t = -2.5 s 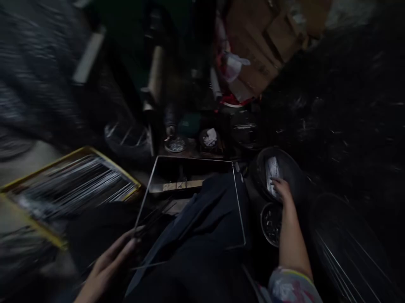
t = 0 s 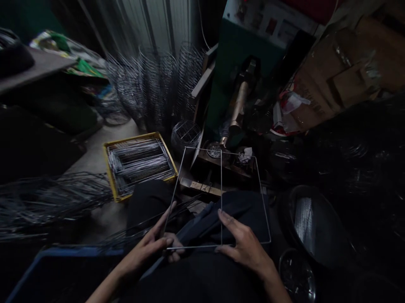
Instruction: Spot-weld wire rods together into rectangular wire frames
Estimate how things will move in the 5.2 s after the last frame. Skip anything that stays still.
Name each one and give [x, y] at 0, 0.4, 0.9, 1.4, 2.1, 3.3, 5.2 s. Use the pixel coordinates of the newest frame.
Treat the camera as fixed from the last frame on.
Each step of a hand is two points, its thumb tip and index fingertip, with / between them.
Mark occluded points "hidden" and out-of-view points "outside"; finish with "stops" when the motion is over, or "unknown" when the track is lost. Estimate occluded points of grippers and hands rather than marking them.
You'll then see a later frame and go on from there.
rectangular wire frame: [218, 198] [222, 201] [222, 198] [221, 193] [227, 137] [221, 126] hidden
straight wire rod: [221, 198] [225, 200] [225, 196] [224, 190] [228, 136] [221, 124] hidden
left hand: [173, 236]/[172, 209] [174, 243]/[172, 211] [175, 240]/[174, 209] [175, 231]/[176, 202] [195, 156]/[190, 141] [192, 144]/[188, 131] unknown
right hand: [220, 250]/[219, 211] [224, 254]/[220, 216] [226, 249]/[220, 215] [222, 239]/[218, 209] [230, 161]/[230, 148] [234, 133]/[236, 131] [300, 265]/[301, 270]

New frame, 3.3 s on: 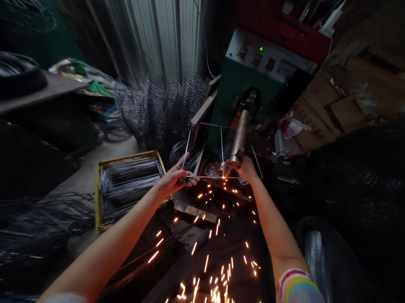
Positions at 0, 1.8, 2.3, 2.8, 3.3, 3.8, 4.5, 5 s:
rectangular wire frame: [221, 154] hidden hidden [230, 208] [224, 201] [223, 202] [219, 193] [219, 186]
small metal piece: hidden hidden hidden [295, 277] [278, 278] [284, 266] [223, 197] [223, 189]
right hand: [235, 161]/[237, 159] outside outside [301, 284]/[294, 275] [280, 281]/[275, 278] [283, 268]/[279, 267] [223, 195]/[222, 200] [222, 189]/[223, 193]

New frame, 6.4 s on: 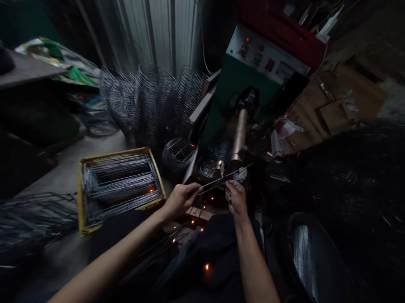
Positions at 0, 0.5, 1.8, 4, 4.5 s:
rectangular wire frame: hidden hidden hidden [185, 259] [185, 246]
left hand: [201, 190]/[200, 195] [205, 183]/[204, 186] [68, 232]/[64, 237] outside/[125, 279] outside/[113, 275]
right hand: [226, 181]/[227, 185] [229, 184]/[226, 189] [200, 254]/[202, 251] unknown

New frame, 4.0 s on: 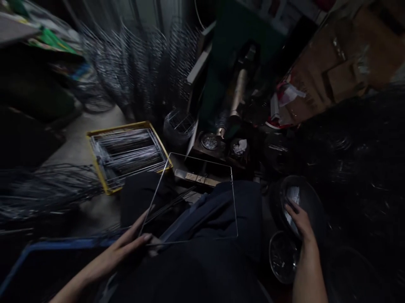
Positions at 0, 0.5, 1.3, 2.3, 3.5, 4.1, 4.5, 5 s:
rectangular wire frame: [193, 200] [193, 191] [211, 185] [216, 189] [216, 188] [217, 185] [222, 141] [220, 119]
straight wire rod: hidden [271, 179] [233, 186] [211, 187] [221, 187] [222, 185] [225, 141] [223, 117]
left hand: [147, 234]/[149, 211] [146, 234]/[140, 207] [171, 215]/[166, 193] [177, 216]/[172, 194] [171, 227]/[166, 201] [172, 224]/[170, 197] [186, 169]/[182, 148] [189, 135]/[183, 121]

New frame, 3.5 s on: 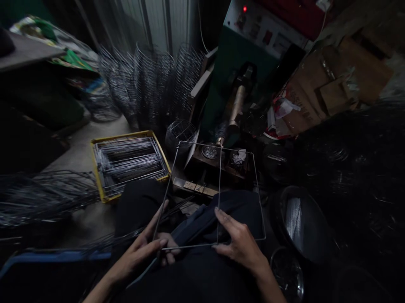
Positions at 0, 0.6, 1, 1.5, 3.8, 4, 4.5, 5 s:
rectangular wire frame: [214, 195] [214, 192] [221, 149] [219, 129] hidden [220, 176] [215, 167] [218, 165]
straight wire rod: [219, 194] [220, 192] [223, 149] [222, 127] hidden hidden hidden hidden
small metal piece: hidden hidden hidden hidden hidden hidden [225, 178] [223, 168]
left hand: [167, 235]/[163, 208] [168, 232]/[167, 204] [185, 175]/[182, 156] [189, 143]/[184, 130] unknown
right hand: [219, 247]/[215, 209] [220, 243]/[217, 207] [221, 183]/[225, 162] [226, 151]/[228, 138] unknown

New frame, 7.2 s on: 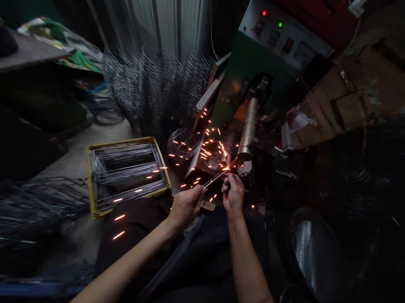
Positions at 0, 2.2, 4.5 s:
left hand: [204, 193]/[201, 199] [83, 224]/[82, 229] unknown
right hand: [229, 175]/[229, 179] [189, 253]/[187, 252] [303, 255]/[306, 252]

